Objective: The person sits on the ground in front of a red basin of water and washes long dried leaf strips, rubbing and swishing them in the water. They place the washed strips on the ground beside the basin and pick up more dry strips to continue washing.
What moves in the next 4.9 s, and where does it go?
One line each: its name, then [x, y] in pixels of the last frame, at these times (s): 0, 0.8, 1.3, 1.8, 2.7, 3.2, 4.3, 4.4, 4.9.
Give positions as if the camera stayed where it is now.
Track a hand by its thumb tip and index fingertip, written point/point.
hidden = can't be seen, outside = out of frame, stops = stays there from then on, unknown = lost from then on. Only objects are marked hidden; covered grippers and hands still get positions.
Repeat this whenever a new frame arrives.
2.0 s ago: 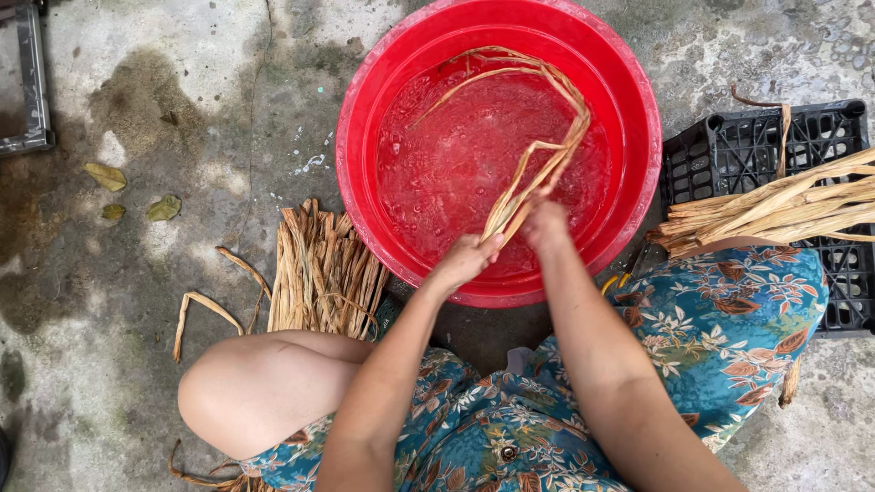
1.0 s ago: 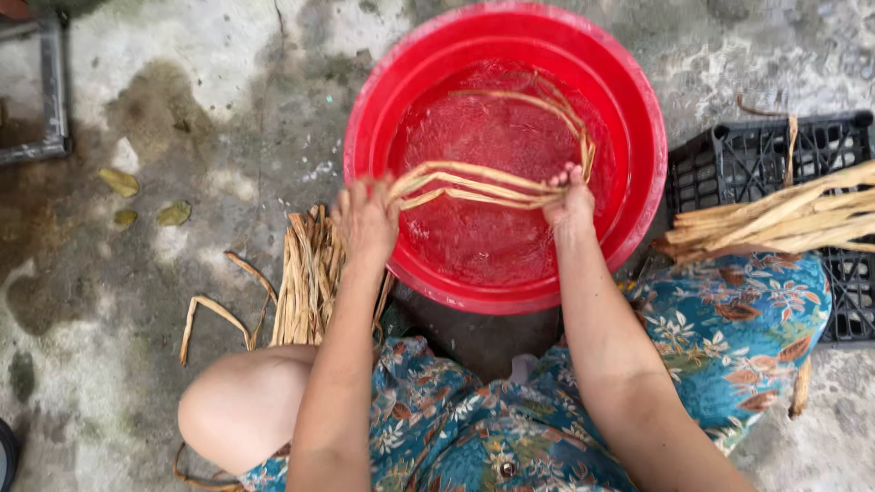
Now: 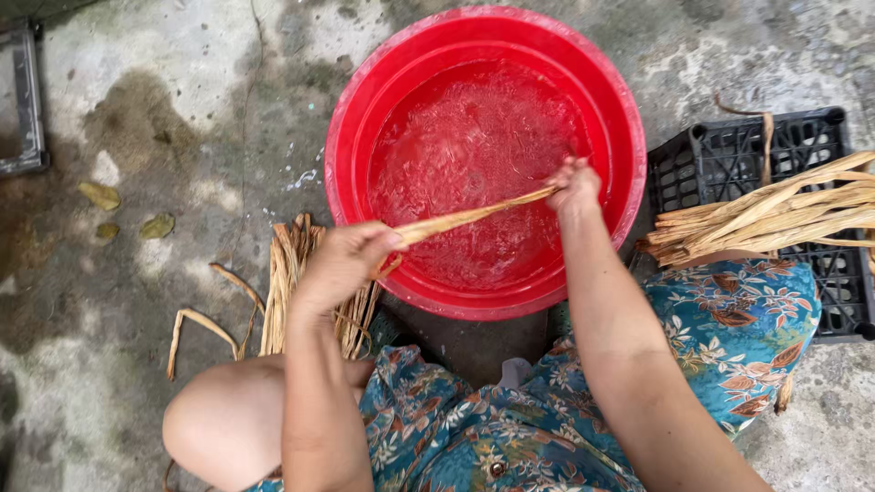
bunch of long dried leaf strips: [479, 213] [547, 171] [530, 154] [532, 150] [499, 166] [679, 38] hidden hidden hidden
left hand: [386, 239]/[392, 238] [466, 234]/[450, 223] [461, 211]/[468, 214] [478, 254]/[480, 240] [474, 203]/[476, 197] [441, 193]/[443, 184] [323, 175]/[329, 167] [270, 171]/[272, 159] [245, 295]/[236, 288]
right hand: [594, 156]/[581, 158] [517, 207]/[516, 216] [466, 241]/[463, 241] [472, 226]/[467, 233] [498, 248]/[484, 241] outside [741, 222]/[761, 226] [739, 181]/[756, 182] [606, 149]/[605, 129]

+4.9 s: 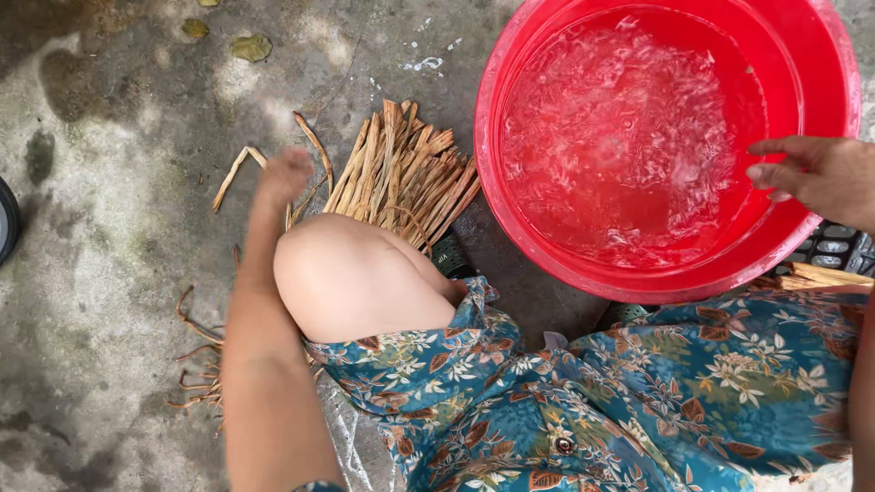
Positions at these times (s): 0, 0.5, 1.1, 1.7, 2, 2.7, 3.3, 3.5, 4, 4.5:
bunch of long dried leaf strips: hidden hidden [325, 138] [298, 38] outside [675, 38] [572, 91] [573, 94] [570, 110] [586, 106]
left hand: [315, 160]/[306, 149] [373, 214]/[363, 201] [333, 168]/[329, 157] [308, 44]/[303, 40] [522, 18]/outside [606, 23]/outside [581, 204]/[576, 204] [571, 204]/[567, 198] [584, 235]/[585, 222] [582, 221]/[588, 209]
right hand: [761, 171]/[766, 149] [752, 187]/[759, 166] [743, 178]/[751, 154] [747, 170]/[750, 142] [753, 139]/outside [668, 148]/[658, 147] [583, 185]/[586, 182] [596, 182]/[600, 183] [594, 211]/[583, 206] [584, 196]/[575, 194]

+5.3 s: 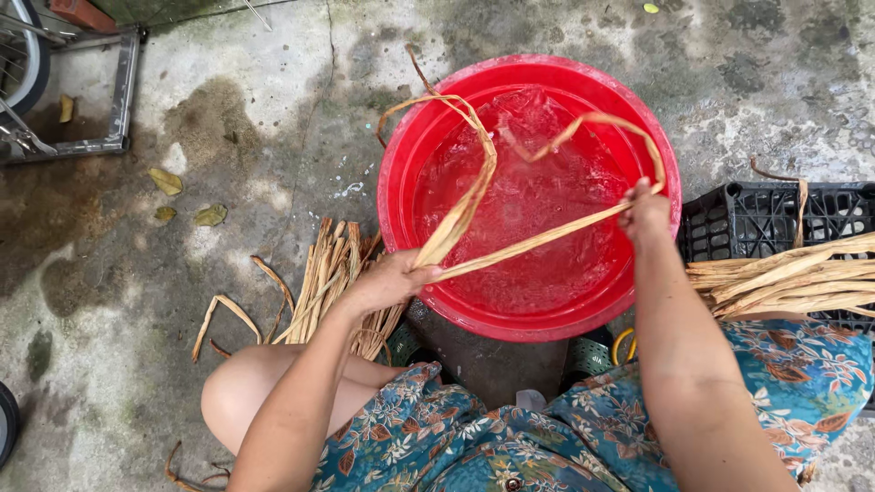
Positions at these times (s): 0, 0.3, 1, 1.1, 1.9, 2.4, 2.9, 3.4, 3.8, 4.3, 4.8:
bunch of long dried leaf strips: [472, 219] [464, 209] [511, 217] [515, 215] [516, 195] [543, 229] [487, 207] [551, 239] [508, 213] [548, 237] [505, 253]
left hand: [440, 272]/[443, 274] [440, 254]/[438, 262] [507, 261]/[510, 258] [522, 276]/[522, 279] [441, 245]/[449, 242] [488, 282]/[487, 291] [457, 237]/[464, 239] [479, 276]/[475, 292] [477, 247]/[478, 260] [456, 264]/[452, 266] [487, 243]/[500, 208]
right hand: [642, 169]/[626, 187] [694, 135]/[672, 142] [523, 221]/[523, 214] [501, 238]/[516, 241] [528, 210]/[524, 222] [557, 218]/[551, 231] [509, 218]/[516, 217] [596, 211]/[585, 205] [483, 232]/[498, 222] [599, 196]/[594, 200] [535, 229]/[539, 217]

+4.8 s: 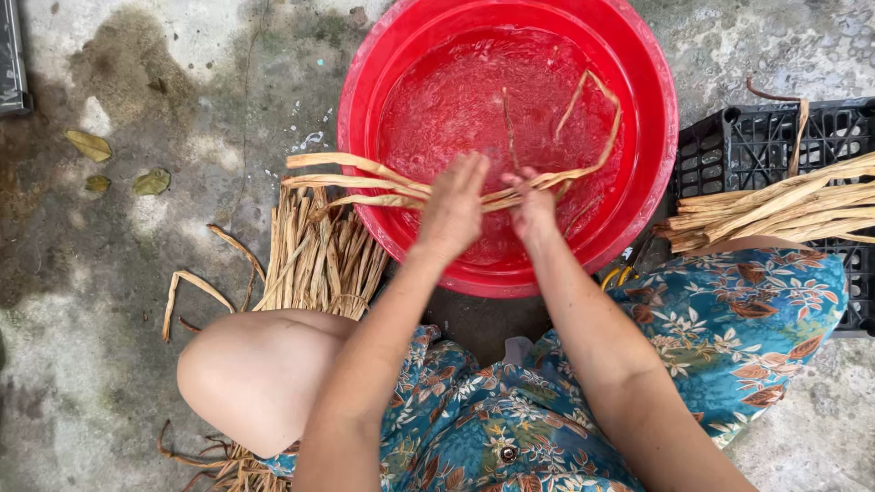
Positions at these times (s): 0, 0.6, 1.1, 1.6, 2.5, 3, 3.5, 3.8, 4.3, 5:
bunch of long dried leaf strips: [485, 200] [469, 229] [492, 196] [523, 198] [500, 236] [478, 236] [514, 233] [496, 227] [520, 238] [508, 244]
left hand: [466, 193]/[478, 153] [491, 222]/[487, 219] [444, 215]/[437, 214] [516, 202]/[555, 184] [489, 232]/[485, 231] [475, 192]/[476, 196] [516, 235]/[507, 247] [482, 237]/[487, 244] [514, 255]/[512, 264] [506, 248]/[500, 272]
right hand: [516, 171]/[519, 158] [492, 189]/[495, 182] [583, 129]/[575, 133] [602, 150]/[602, 153] [482, 198]/[478, 203] [467, 212]/[464, 216] [514, 162]/[509, 168] [557, 130]/[545, 133] [554, 145]/[543, 153] [552, 151]/[542, 152]

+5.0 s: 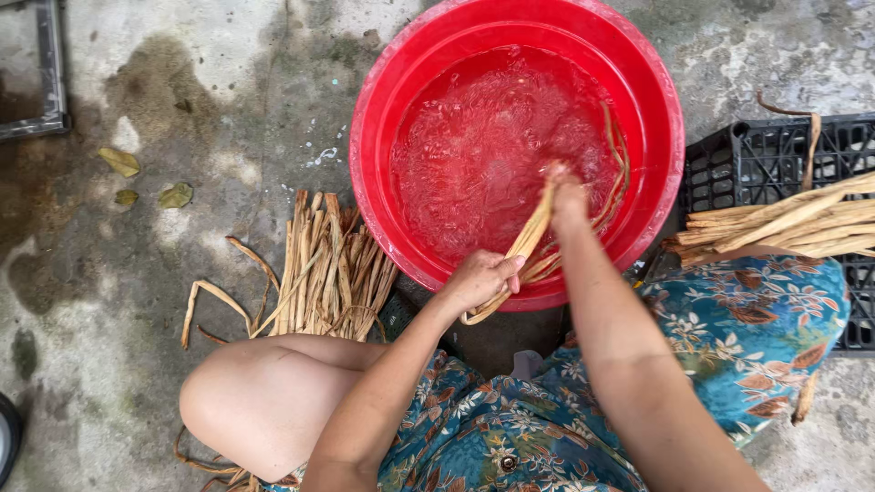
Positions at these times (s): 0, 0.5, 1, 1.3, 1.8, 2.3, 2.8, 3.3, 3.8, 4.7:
bunch of long dried leaf strips: [517, 257] [473, 257] [478, 245] [484, 244] [492, 247] [460, 256] [466, 256] [466, 256] [465, 249] [486, 238]
left hand: [514, 261]/[509, 285] [482, 226]/[491, 253] [479, 233]/[487, 244] [481, 250]/[486, 257] [498, 236]/[500, 250] [470, 216]/[468, 217] [479, 213]/[482, 212] [478, 206]/[480, 218] [469, 209]/[474, 221] [480, 243]/[475, 237]
right hand: [561, 165]/[551, 166] [475, 197]/[471, 210] [540, 146]/[527, 143] [528, 160]/[531, 158] [528, 162]/[520, 172] [476, 189]/[471, 194] [486, 187]/[476, 183] [498, 170]/[478, 182] [548, 155]/[517, 168] [542, 154]/[536, 160]

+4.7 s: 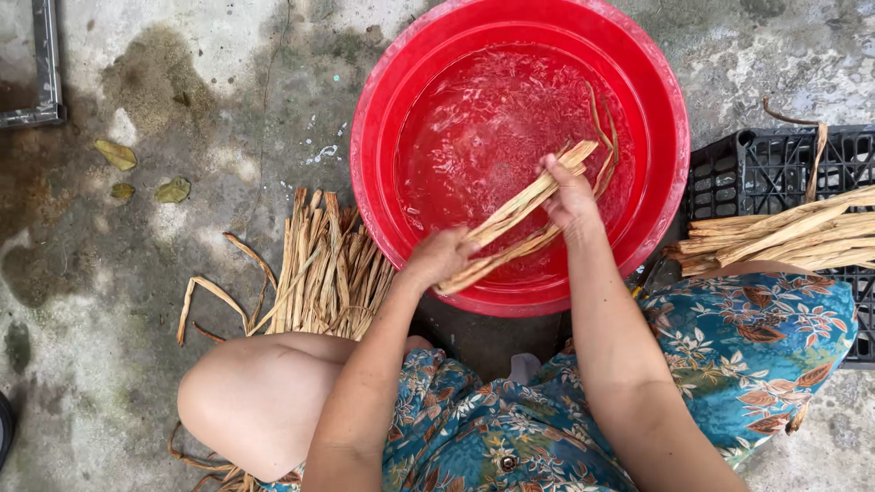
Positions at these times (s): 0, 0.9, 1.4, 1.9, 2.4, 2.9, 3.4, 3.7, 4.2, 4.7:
bunch of long dried leaf strips: [485, 239] [534, 167] [662, 191] [857, 226] [857, 226] hidden hidden hidden hidden hidden
bunch of long dried leaf strips: hidden hidden hidden hidden hidden hidden hidden [314, 262] [224, 205] [440, 82]
left hand: [480, 246]/[475, 239] [512, 217]/[505, 201] [470, 192]/[465, 177] [460, 189]/[461, 174] [343, 157]/[348, 138] [254, 255]/[248, 246] [347, 294]/[334, 286] [331, 284]/[320, 276] [232, 219]/[233, 208] [429, 111]/[441, 72]
right hand: [544, 156]/[538, 162] [585, 110]/[586, 108] unknown

